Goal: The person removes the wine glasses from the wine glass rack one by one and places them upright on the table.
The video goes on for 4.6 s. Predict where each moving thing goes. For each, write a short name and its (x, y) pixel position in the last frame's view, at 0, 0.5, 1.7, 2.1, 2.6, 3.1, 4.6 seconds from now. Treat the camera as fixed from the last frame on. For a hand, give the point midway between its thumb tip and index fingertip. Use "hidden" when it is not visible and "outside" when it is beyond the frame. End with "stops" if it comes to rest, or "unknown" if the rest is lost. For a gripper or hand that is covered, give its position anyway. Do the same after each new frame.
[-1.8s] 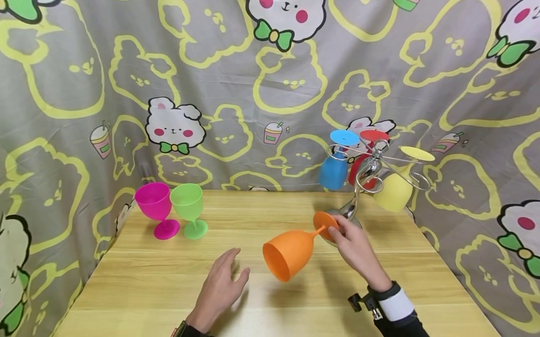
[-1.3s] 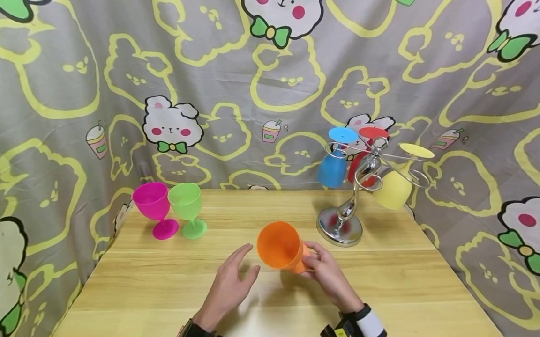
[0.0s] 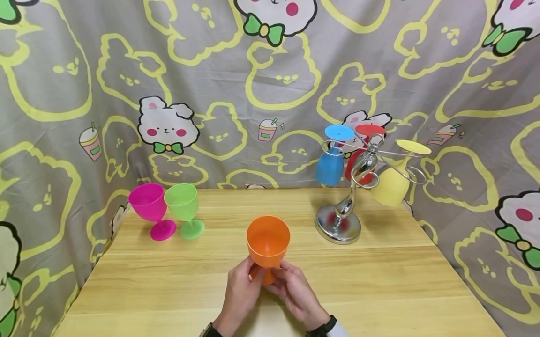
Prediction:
orange plastic wine glass: (268, 246) (262, 242) (197, 245) (176, 248) (151, 242) (140, 234) (136, 233)
left hand: (272, 263) (265, 261) (207, 262) (187, 265) (166, 258) (156, 250) (167, 252)
right hand: (274, 264) (270, 271) (320, 264) (321, 265) (320, 265) (320, 266) (315, 258)

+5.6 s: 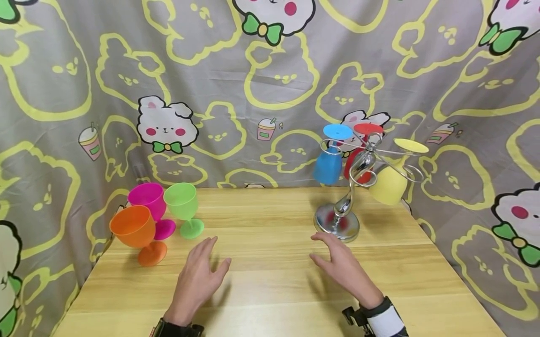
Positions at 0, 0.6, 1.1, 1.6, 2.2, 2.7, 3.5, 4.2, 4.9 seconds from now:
blue plastic wine glass: (329, 162) (329, 162) (329, 162) (329, 162) (329, 162) (345, 159) (387, 191) (393, 208) (391, 211)
red plastic wine glass: (357, 161) (357, 161) (357, 161) (357, 161) (356, 161) (380, 179) (377, 216) (360, 215) (349, 213)
yellow plastic wine glass: (393, 180) (393, 180) (393, 180) (393, 180) (381, 181) (384, 205) (329, 207) (316, 192) (315, 185)
left hand: (227, 248) (233, 255) (234, 261) stops
right hand: (318, 246) (363, 172) (378, 132) (380, 141) (386, 146) (377, 151) (372, 152) (376, 150) (380, 151)

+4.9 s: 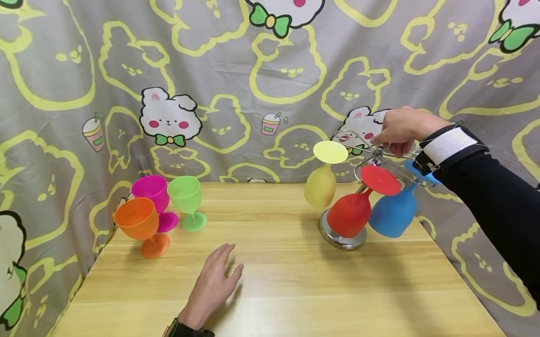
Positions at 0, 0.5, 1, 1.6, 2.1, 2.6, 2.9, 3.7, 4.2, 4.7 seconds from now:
blue plastic wine glass: (397, 209) (395, 212) (394, 211) (393, 209) (393, 211) (386, 212) (387, 205) (422, 231) (350, 288) (300, 295)
right hand: (388, 148) (388, 149) (399, 152) (437, 177) (434, 185) (423, 180) (424, 167) (469, 187) (379, 227) (310, 251)

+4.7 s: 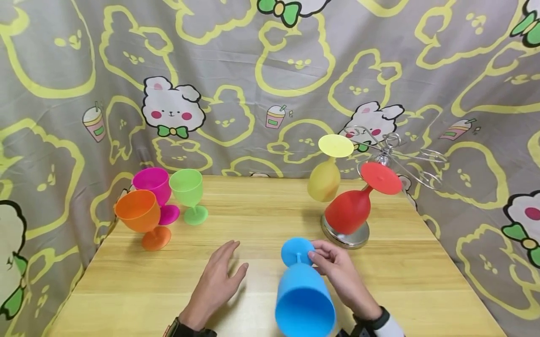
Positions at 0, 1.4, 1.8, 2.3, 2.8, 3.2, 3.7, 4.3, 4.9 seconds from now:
blue plastic wine glass: (303, 294) (274, 237) (256, 228) (223, 224) (201, 232) (192, 230) (182, 221) (177, 215) (177, 216)
left hand: (248, 253) (272, 252) (261, 247) (229, 242) (209, 251) (203, 246) (195, 234) stops
right hand: (314, 250) (279, 257) (282, 259) (307, 262) (325, 267) (328, 268) stops

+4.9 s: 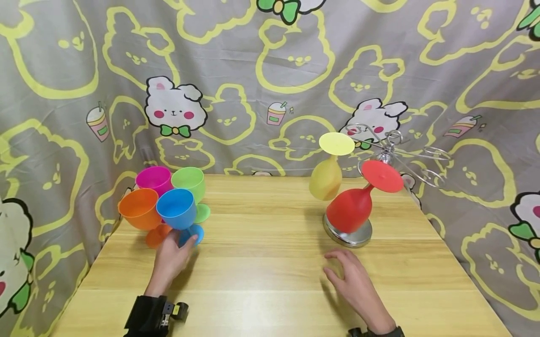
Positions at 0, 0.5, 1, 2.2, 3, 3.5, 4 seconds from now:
red plastic wine glass: (354, 205) (354, 205) (354, 205) (354, 205) (342, 202) (352, 192) (368, 194)
left hand: (196, 230) (226, 240) (252, 245) (248, 246) (251, 251) (252, 251) unknown
right hand: (331, 264) (320, 255) (319, 252) (385, 187) (378, 173) (385, 162) (401, 165)

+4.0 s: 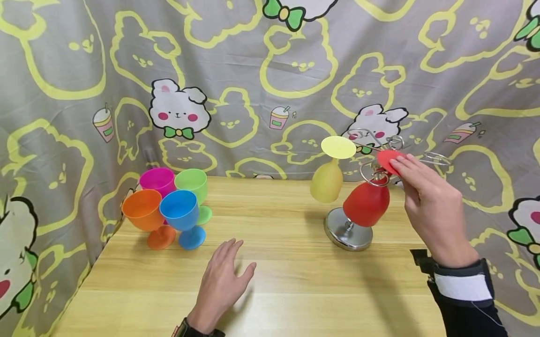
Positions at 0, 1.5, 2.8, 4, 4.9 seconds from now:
red plastic wine glass: (370, 198) (299, 262) (294, 242) (266, 237) (237, 241)
right hand: (404, 169) (337, 230) (293, 257) (299, 260) (335, 262)

